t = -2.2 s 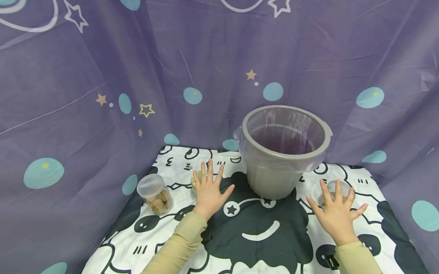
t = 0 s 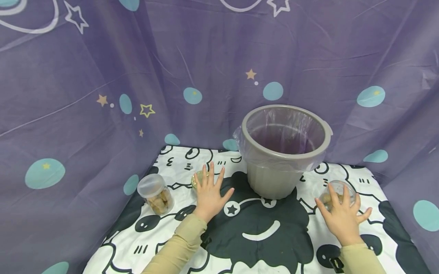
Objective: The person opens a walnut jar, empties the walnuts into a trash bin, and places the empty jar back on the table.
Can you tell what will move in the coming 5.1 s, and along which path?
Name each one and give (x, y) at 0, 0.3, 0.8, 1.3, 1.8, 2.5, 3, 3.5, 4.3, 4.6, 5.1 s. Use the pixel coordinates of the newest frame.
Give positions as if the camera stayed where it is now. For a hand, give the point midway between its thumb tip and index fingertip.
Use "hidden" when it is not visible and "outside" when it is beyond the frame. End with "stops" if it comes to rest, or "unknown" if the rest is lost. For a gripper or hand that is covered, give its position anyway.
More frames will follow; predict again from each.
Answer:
clear plastic jar: (336, 195) (336, 195) (336, 195) (336, 195) (337, 196) (335, 197) (325, 198) (312, 208) (282, 208) (276, 209) (274, 209)
clear plastic jar lid: (340, 190) (340, 190) (340, 190) (340, 190) (341, 190) (337, 191) (325, 193) (309, 205) (278, 206) (272, 206) (270, 206)
bunch of walnuts: (332, 199) (332, 199) (332, 199) (332, 199) (335, 198) (335, 199) (326, 199) (313, 209) (284, 211) (278, 210) (275, 211)
left hand: (224, 178) (228, 181) (237, 186) (245, 193) (255, 203) (260, 207) (263, 206) (263, 204) (270, 208) (272, 211) (272, 213)
right hand: (319, 191) (331, 193) (347, 196) (346, 197) (335, 199) (332, 198) (322, 201) (306, 210) (277, 209) (271, 209) (267, 209)

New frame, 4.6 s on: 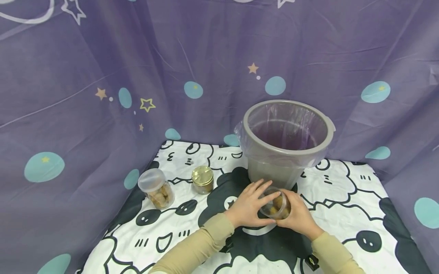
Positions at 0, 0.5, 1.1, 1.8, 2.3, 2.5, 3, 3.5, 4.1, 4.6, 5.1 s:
clear plastic jar lid: (272, 202) (270, 203) (269, 203) (268, 202) (265, 204) (265, 204) (266, 196) (265, 203) stops
left hand: (272, 208) (272, 209) (272, 208) (271, 203) (267, 205) (267, 204) (266, 192) (269, 207) (261, 211) (264, 208) (267, 199)
right hand: (272, 205) (268, 205) (266, 206) (264, 206) (260, 208) (260, 208) (260, 201) (262, 205) stops

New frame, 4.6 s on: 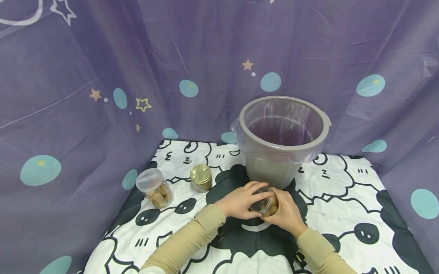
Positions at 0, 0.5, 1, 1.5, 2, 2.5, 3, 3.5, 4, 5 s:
left hand: (262, 205) (264, 196) (265, 194) (259, 207) (258, 209) (262, 199) (262, 196) (259, 211) (259, 208) (261, 200)

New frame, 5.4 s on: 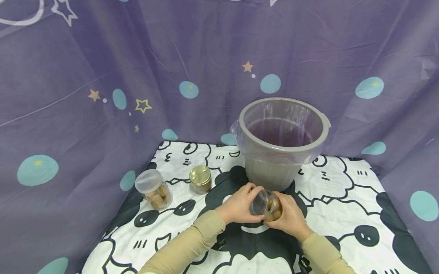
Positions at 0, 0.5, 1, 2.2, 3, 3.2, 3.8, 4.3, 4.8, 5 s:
clear plastic jar: (272, 207) (272, 204) (278, 202) (288, 200) (287, 200) (288, 199) (290, 200) stops
clear plastic jar lid: (259, 202) (252, 203) (242, 199) (237, 199) stops
bunch of walnuts: (274, 210) (275, 208) (281, 206) (289, 202) (289, 202) (290, 201) (292, 201) stops
left hand: (259, 203) (253, 201) (241, 197) (233, 196) (231, 200) (232, 196) (232, 171) (231, 143) (255, 131) (258, 132)
right hand: (263, 208) (266, 206) (272, 204) (282, 203) (282, 203) (282, 202) (284, 202) stops

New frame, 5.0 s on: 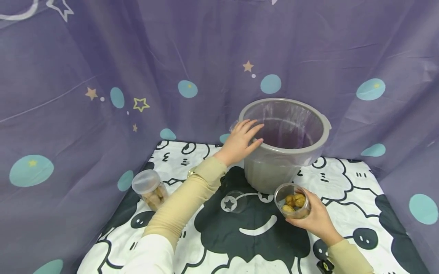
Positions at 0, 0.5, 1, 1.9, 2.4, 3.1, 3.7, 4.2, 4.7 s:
clear plastic jar: (293, 202) (301, 200) (318, 191) (347, 139) (335, 127) (328, 124) (325, 125) (321, 125) (317, 125)
bunch of walnuts: (294, 204) (302, 202) (318, 193) (349, 143) (336, 134) (329, 130) (327, 131) (322, 129) (317, 130)
right hand: (286, 204) (294, 203) (310, 193) (342, 143) (333, 129) (326, 126) (324, 125) (320, 124) (317, 122)

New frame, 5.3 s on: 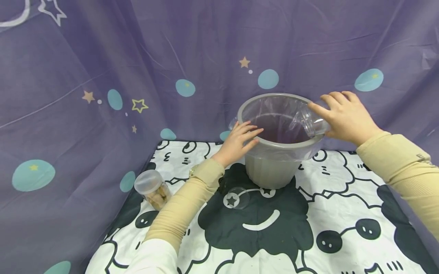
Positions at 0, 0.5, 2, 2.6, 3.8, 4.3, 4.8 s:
clear plastic jar: (311, 120) (315, 120) (352, 132) (348, 160) (338, 190) (335, 191) (340, 195)
right hand: (313, 119) (316, 119) (349, 135) (344, 161) (335, 192) (333, 193) (340, 195)

